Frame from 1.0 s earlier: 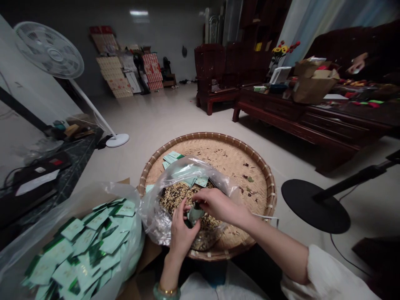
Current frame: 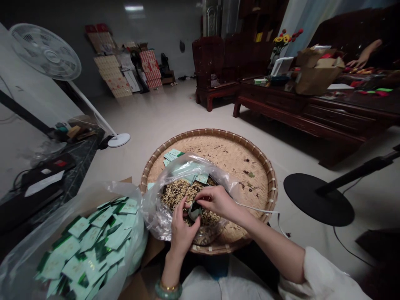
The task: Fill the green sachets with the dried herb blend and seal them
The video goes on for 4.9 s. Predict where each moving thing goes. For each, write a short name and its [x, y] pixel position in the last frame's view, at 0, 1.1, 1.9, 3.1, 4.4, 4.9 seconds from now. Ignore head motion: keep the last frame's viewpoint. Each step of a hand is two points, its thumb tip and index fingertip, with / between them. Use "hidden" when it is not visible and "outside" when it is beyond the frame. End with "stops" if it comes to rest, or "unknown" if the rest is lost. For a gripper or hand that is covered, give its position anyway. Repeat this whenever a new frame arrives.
left hand: [195, 215]/[186, 196] [198, 217]/[199, 212] [204, 222]/[199, 207] [198, 217]/[198, 214] [186, 211]/[190, 210] [188, 210]/[191, 209]
right hand: [197, 202]/[193, 202] [201, 210]/[212, 210] [201, 209]/[209, 218] unknown

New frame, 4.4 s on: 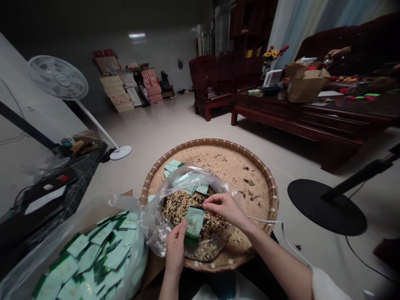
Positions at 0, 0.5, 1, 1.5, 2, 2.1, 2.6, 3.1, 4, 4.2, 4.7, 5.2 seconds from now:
green sachet: [194, 225] [194, 225] [198, 238] [194, 228] [196, 230] [198, 232] [198, 235] [201, 238] stops
black handheld heat sealer: [216, 193] [216, 193] [216, 193] [212, 193] [215, 198] [211, 199] [210, 216] [209, 218] [209, 216] [213, 207] [210, 212] [209, 214]
left hand: [187, 223]/[191, 222] [188, 223]/[191, 222] [206, 232]/[204, 230] [201, 221]/[198, 222] [208, 231]/[201, 227] [209, 230]/[202, 227] [207, 231]/[205, 233] [209, 233]/[208, 233] [199, 223]/[203, 238] stops
right hand: [202, 205]/[203, 208] [198, 212]/[197, 211] [194, 217]/[195, 220] [221, 202]/[214, 187] [215, 210]/[214, 203] [210, 212]/[210, 207] [217, 223]/[214, 216] [214, 226]/[215, 223] [214, 216]/[214, 219] [217, 212]/[216, 214] [214, 217]/[214, 218] [212, 220]/[212, 220]

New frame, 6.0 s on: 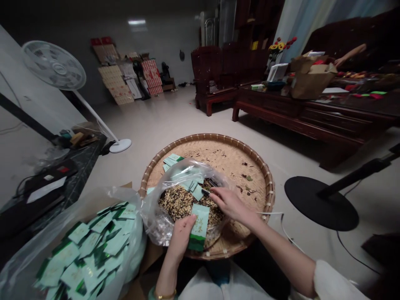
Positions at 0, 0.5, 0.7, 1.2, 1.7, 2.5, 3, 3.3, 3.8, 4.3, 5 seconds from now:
green sachet: [199, 227] [187, 226] [107, 230] hidden hidden hidden hidden hidden hidden hidden hidden
black handheld heat sealer: [211, 194] [223, 196] stops
green sachet: hidden hidden hidden [196, 183] [199, 185] [193, 229] [196, 231] [195, 217] [195, 212] [194, 211] [196, 214]
left hand: [197, 215]/[199, 228] [176, 217]/[181, 221] [104, 244]/[134, 210] [174, 218]/[173, 207] [194, 209]/[190, 193] [194, 217]/[195, 226] [199, 223]/[199, 232] [189, 220]/[192, 217] [190, 221]/[189, 213] [189, 221]/[191, 222] [191, 222]/[193, 204]
right hand: [210, 197]/[209, 195] [201, 198]/[202, 206] [201, 192]/[200, 193] [202, 181]/[200, 182] [206, 182]/[208, 181] [197, 213]/[189, 200] [196, 212]/[197, 213] [198, 214]/[198, 216] [203, 208]/[203, 217] unknown

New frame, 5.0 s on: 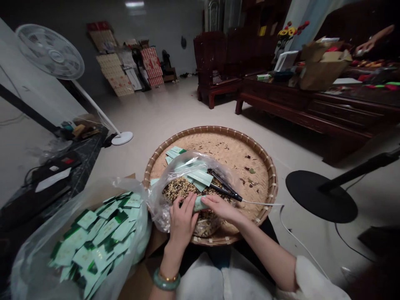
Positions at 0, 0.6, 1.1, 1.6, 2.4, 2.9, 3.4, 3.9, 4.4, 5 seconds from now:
green sachet: [199, 204] [198, 205] [185, 203] [176, 201] [177, 203] [182, 202] [192, 202] stops
left hand: [194, 211]/[196, 194] [191, 213]/[195, 195] [185, 210]/[183, 195] [180, 208]/[172, 196] [180, 209]/[173, 196] [184, 209]/[179, 196] [189, 211]/[188, 194] [191, 209]/[190, 194] [191, 209]/[191, 195] [194, 210]/[192, 197]
right hand: [200, 197]/[195, 206] [197, 198]/[195, 205] [209, 204]/[203, 195] [198, 214]/[193, 196] [196, 214]/[188, 210] [199, 199]/[200, 192] [204, 197]/[195, 197] [205, 198]/[197, 198] [202, 198]/[192, 195] [201, 207]/[197, 206]

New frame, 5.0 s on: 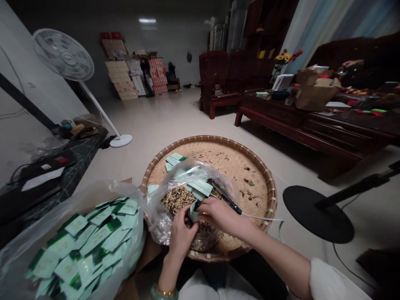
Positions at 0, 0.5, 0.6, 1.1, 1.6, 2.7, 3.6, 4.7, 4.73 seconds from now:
black handheld heat sealer: [225, 197] [225, 197] [225, 197] [225, 197] [225, 197] [225, 197] [225, 197] [216, 192] [215, 192]
green sachet: [194, 212] [194, 212] [195, 212] [200, 213] [205, 217] [201, 223] [205, 235] [200, 228] [200, 228]
left hand: [194, 221]/[192, 206] [196, 221]/[191, 207] [196, 221]/[192, 207] [197, 226]/[196, 217] [202, 233]/[203, 225] [197, 213]/[193, 214] [204, 217]/[203, 222] [203, 214]/[204, 215] [202, 214]/[203, 214]
right hand: [202, 218]/[197, 216] [202, 218]/[198, 202] [199, 222]/[197, 211] [209, 203]/[215, 210] [203, 203]/[205, 209] [202, 214]/[206, 206] [203, 215]/[207, 218] [221, 203]/[216, 188] [221, 202]/[217, 188]

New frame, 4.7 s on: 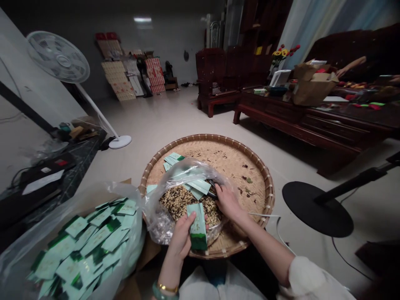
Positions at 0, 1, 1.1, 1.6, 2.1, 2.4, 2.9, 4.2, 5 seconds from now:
black handheld heat sealer: [213, 191] [214, 210] [214, 208] [209, 209] [210, 204] [209, 202] [207, 203] [218, 189] [218, 189]
green sachet: [197, 227] [198, 230] [199, 229] [198, 226] [197, 224] [196, 221] [196, 222] [129, 222] hidden
green sachet: [199, 186] [199, 186] [199, 186] [199, 186] [199, 186] [199, 186] [199, 186] [195, 192] [194, 223]
left hand: [199, 213]/[201, 213] [195, 214]/[201, 219] [197, 215]/[202, 219] [206, 224]/[204, 224] [206, 223]/[203, 223] [205, 221]/[202, 221] [205, 220]/[202, 218] [122, 228]/[138, 211] [195, 217]/[201, 218]
right hand: [219, 200]/[214, 186] [217, 216]/[210, 211] [217, 216]/[211, 210] [214, 218]/[208, 207] [212, 213]/[208, 204] [211, 212]/[206, 203] [211, 211]/[207, 203] [207, 191]/[205, 196] [198, 215]/[193, 199]

